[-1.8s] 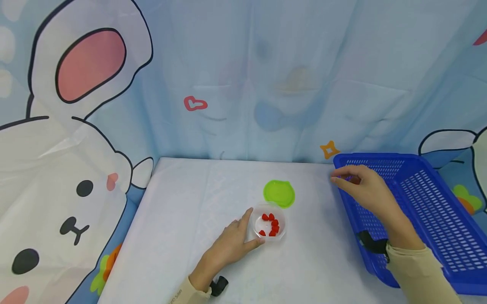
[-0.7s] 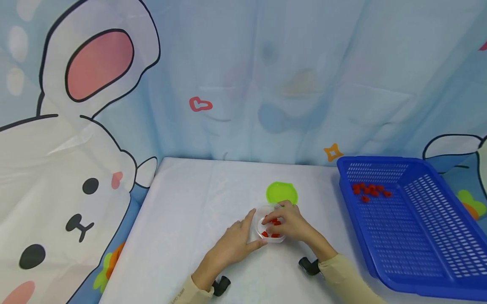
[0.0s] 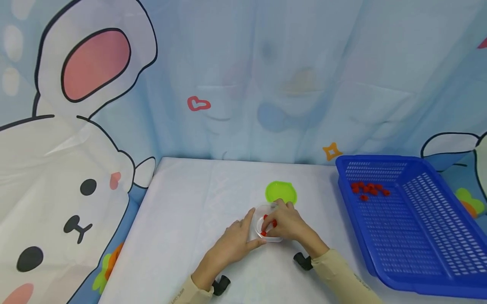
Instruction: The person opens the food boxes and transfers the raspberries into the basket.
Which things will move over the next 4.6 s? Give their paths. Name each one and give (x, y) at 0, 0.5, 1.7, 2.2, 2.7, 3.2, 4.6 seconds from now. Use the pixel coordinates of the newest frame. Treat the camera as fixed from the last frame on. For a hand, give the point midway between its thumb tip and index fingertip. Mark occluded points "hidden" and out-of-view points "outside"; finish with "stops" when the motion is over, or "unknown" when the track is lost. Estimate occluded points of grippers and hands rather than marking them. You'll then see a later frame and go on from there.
red raspberry: (263, 234) (262, 232) (271, 218) (280, 206) (307, 193) (356, 173) (369, 196)
right hand: (278, 231) (278, 229) (285, 216) (294, 206) (321, 193) (368, 174) (387, 188)

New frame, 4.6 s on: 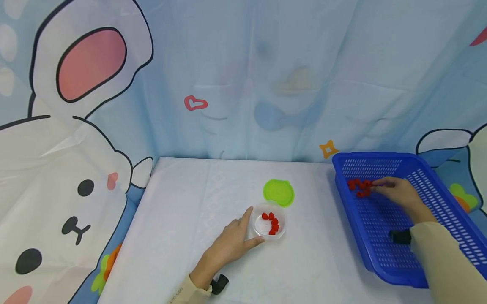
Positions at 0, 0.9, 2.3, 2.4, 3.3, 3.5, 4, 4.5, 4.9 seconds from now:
red raspberry: (272, 232) (272, 232) (272, 232) (272, 232) (267, 228) (267, 222) (271, 210) (285, 200) (327, 179)
right hand: (383, 184) (342, 172) (285, 226) (285, 226) (281, 223) (280, 218) (285, 207) (300, 198) (340, 177)

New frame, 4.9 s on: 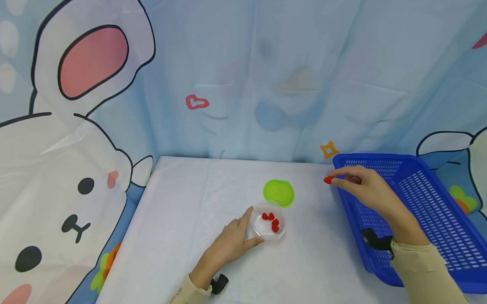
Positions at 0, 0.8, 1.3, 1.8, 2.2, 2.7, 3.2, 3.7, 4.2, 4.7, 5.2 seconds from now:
red raspberry: (328, 180) (377, 183) (374, 193) stops
right hand: (341, 178) (392, 180) (388, 191) (387, 180) (360, 169) (310, 186) (286, 206) (280, 213) (278, 218) (276, 218) (281, 212)

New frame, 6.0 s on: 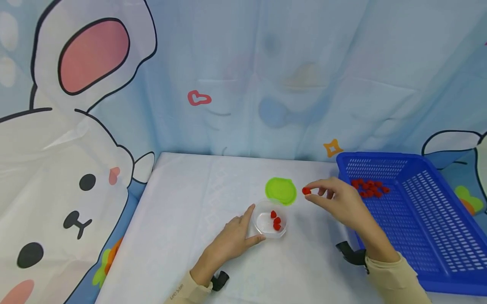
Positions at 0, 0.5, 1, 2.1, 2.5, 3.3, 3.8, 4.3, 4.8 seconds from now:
red raspberry: (306, 191) (363, 165) (364, 177) hidden hidden hidden hidden hidden hidden
right hand: (317, 192) (372, 167) (375, 177) (367, 163) (343, 172) (295, 195) (287, 212) (288, 221) (289, 223)

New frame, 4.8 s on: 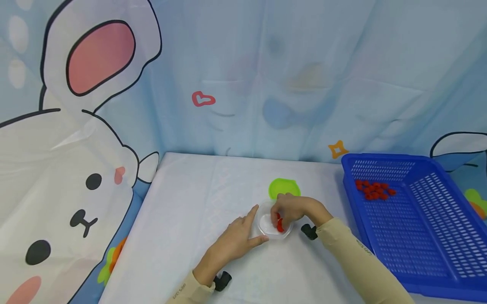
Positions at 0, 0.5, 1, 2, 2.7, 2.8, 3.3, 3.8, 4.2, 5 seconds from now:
red raspberry: (280, 228) (279, 228) (272, 222) (284, 198) (353, 169) (363, 167) (362, 182) (361, 192) hidden hidden
right hand: (293, 225) (292, 226) (286, 219) (298, 198) (367, 169) (376, 167) (376, 179) (375, 189) (374, 171) (325, 178)

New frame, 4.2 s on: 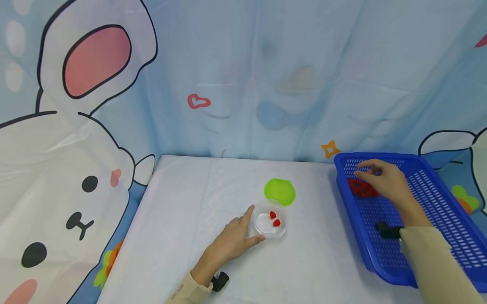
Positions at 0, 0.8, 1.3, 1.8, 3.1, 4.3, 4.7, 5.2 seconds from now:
red raspberry: (276, 223) (276, 223) (276, 223) (276, 223) (271, 220) (291, 195) (340, 172) (359, 170)
right hand: (365, 170) (319, 176) (300, 186) (287, 211) (285, 217) (303, 193) (351, 171) (369, 169)

